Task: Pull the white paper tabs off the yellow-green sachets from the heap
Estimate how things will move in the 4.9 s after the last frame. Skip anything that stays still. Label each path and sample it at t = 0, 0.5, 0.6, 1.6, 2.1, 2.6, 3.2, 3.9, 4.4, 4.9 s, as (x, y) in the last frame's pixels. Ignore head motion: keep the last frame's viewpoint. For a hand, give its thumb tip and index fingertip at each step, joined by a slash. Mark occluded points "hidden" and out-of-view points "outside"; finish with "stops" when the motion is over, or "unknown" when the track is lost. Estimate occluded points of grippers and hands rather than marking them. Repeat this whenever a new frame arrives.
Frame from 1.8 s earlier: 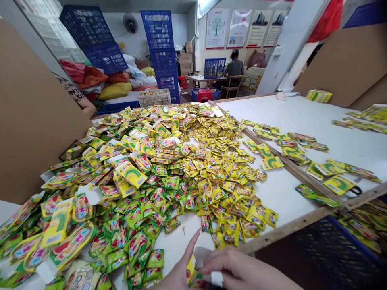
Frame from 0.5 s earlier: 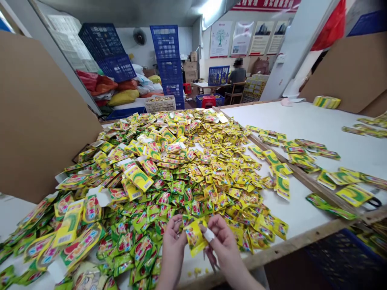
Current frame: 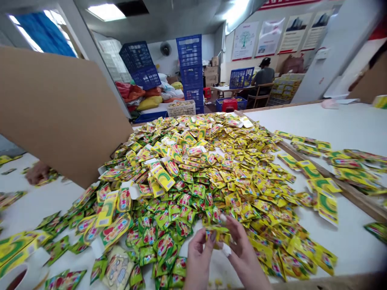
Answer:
small stack of yellow and green sachets: (216, 234) (225, 236) (229, 239) (208, 227) (217, 259) hidden hidden hidden hidden hidden
yellow-green carton: (161, 177) (158, 177) (161, 177) (203, 246) (212, 271) (282, 208) hidden hidden hidden hidden
small stack of yellow and green sachets: hidden hidden hidden hidden hidden hidden hidden (201, 245) (218, 250) (214, 264)
yellow-green carton: hidden hidden hidden hidden hidden hidden hidden hidden (205, 222) (214, 241)
left hand: (210, 233)/(211, 230) (162, 175)/(149, 177) (163, 176)/(154, 176) (222, 255)/(212, 252) outside/(226, 259) (217, 239)/(208, 210) (147, 217)/(142, 210) (179, 241)/(188, 221) (207, 233)/(209, 223) (213, 263)/(219, 228)
right hand: (218, 238)/(225, 221) (229, 239)/(223, 230) (233, 243)/(227, 230) (224, 237)/(209, 230) (238, 264)/(227, 274) (299, 224)/(286, 215) (236, 219)/(226, 223) (204, 250)/(201, 248) (216, 253)/(214, 250) (222, 258)/(218, 258)

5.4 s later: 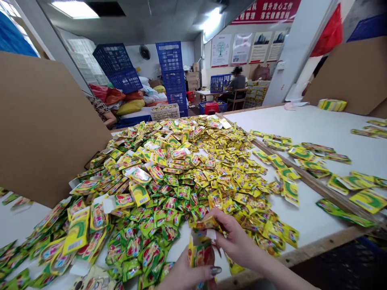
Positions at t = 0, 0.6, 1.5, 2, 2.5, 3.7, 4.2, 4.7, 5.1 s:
small stack of yellow and green sachets: (206, 223) (207, 237) (225, 268) hidden hidden hidden hidden hidden hidden
yellow-green carton: (201, 251) (199, 256) (222, 282) outside hidden hidden hidden hidden hidden
small stack of yellow and green sachets: hidden hidden hidden hidden hidden (214, 257) (223, 245) (221, 238) (219, 229)
yellow-green carton: (138, 175) (138, 175) (138, 175) (138, 175) (138, 175) (138, 175) (134, 185) (191, 232) (190, 247)
left hand: (216, 271)/(211, 257) (219, 276)/(212, 257) outside/(237, 274) outside (217, 244)/(217, 228) (207, 261)/(202, 240) (141, 190)/(135, 189) (198, 243)/(194, 224) (202, 259)/(200, 248)
right hand: (208, 231)/(206, 230) (218, 245)/(209, 237) (240, 277)/(229, 272) outside (260, 242)/(245, 229) (225, 260)/(209, 257) (230, 248)/(225, 248) (212, 257)/(196, 250) (221, 231)/(214, 227)

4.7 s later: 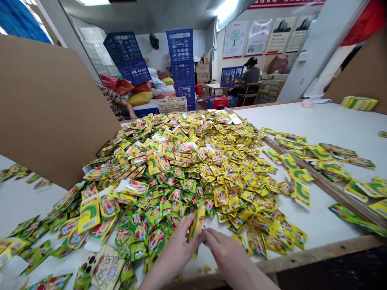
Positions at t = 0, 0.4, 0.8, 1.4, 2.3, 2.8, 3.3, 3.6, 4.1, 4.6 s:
small stack of yellow and green sachets: (226, 232) (226, 224) (213, 235) (211, 255) hidden hidden hidden hidden hidden hidden
yellow-green carton: (197, 224) (195, 238) (201, 257) (208, 272) hidden hidden hidden hidden hidden hidden
small stack of yellow and green sachets: hidden hidden hidden hidden hidden (200, 211) (209, 234) (211, 239) (217, 240) (199, 234)
yellow-green carton: (134, 188) (134, 188) (134, 188) (134, 188) (134, 188) (134, 188) (134, 188) (134, 188) (134, 188) (183, 222)
left hand: (203, 235)/(199, 216) (208, 250)/(205, 240) (224, 286)/(213, 258) outside/(223, 267) (196, 217)/(198, 208) (193, 213)/(196, 219) (199, 234)/(198, 242) (204, 246)/(202, 251) (135, 180)/(124, 183) (180, 210)/(179, 210)
right hand: (216, 249)/(200, 241) (229, 226)/(221, 222) (228, 241)/(211, 234) (231, 257)/(217, 260) (239, 207)/(233, 193) (234, 218)/(225, 207) (222, 231)/(217, 227) (210, 245)/(209, 242) (230, 243)/(215, 238) (201, 235)/(195, 226)

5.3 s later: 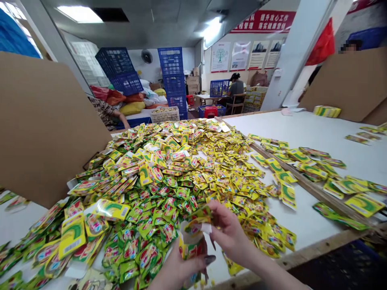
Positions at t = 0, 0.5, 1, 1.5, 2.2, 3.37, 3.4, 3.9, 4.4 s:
small stack of yellow and green sachets: (199, 218) (204, 250) hidden hidden hidden hidden hidden hidden hidden
yellow-green carton: (193, 246) (198, 266) (215, 274) (242, 243) hidden hidden hidden hidden hidden
small stack of yellow and green sachets: hidden hidden hidden hidden (190, 215) (226, 236) (227, 234) (202, 223) (210, 244)
yellow-green carton: (145, 175) (145, 175) (145, 175) (145, 175) (145, 175) (137, 174) (137, 174) (198, 243) (206, 261)
left hand: (213, 256)/(203, 253) (213, 287)/(212, 263) outside/(232, 268) (243, 259)/(231, 218) (189, 218)/(188, 208) unknown
right hand: (203, 225)/(203, 218) (222, 256)/(205, 259) (236, 274)/(223, 283) (269, 237)/(260, 239) (212, 215)/(207, 208) (225, 241)/(223, 237) (226, 237)/(225, 233) (211, 228)/(205, 220) (230, 245)/(217, 249)

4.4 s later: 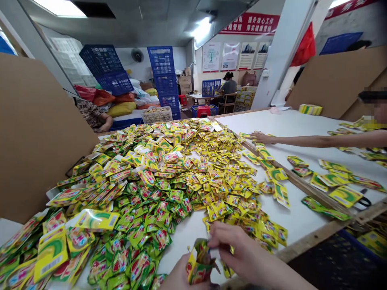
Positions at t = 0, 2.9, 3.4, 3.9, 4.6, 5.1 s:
heap of yellow-green cartons: hidden hidden (148, 161) (148, 161) (146, 182) (146, 199)
right hand: (222, 249)/(209, 255) (286, 158)/(285, 152) unknown

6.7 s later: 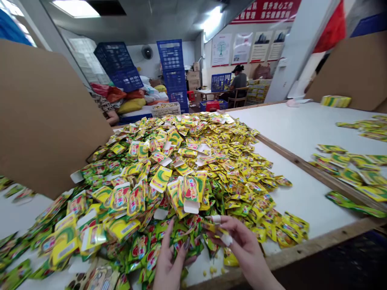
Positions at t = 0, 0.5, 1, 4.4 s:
small stack of yellow and green sachets: (215, 231) (192, 269) (212, 254) hidden
left hand: (184, 241)/(179, 227) (182, 260)/(190, 252) unknown
right hand: (222, 237)/(219, 233) (211, 281)/(194, 289) (210, 261)/(204, 242) (281, 233)/(274, 231)

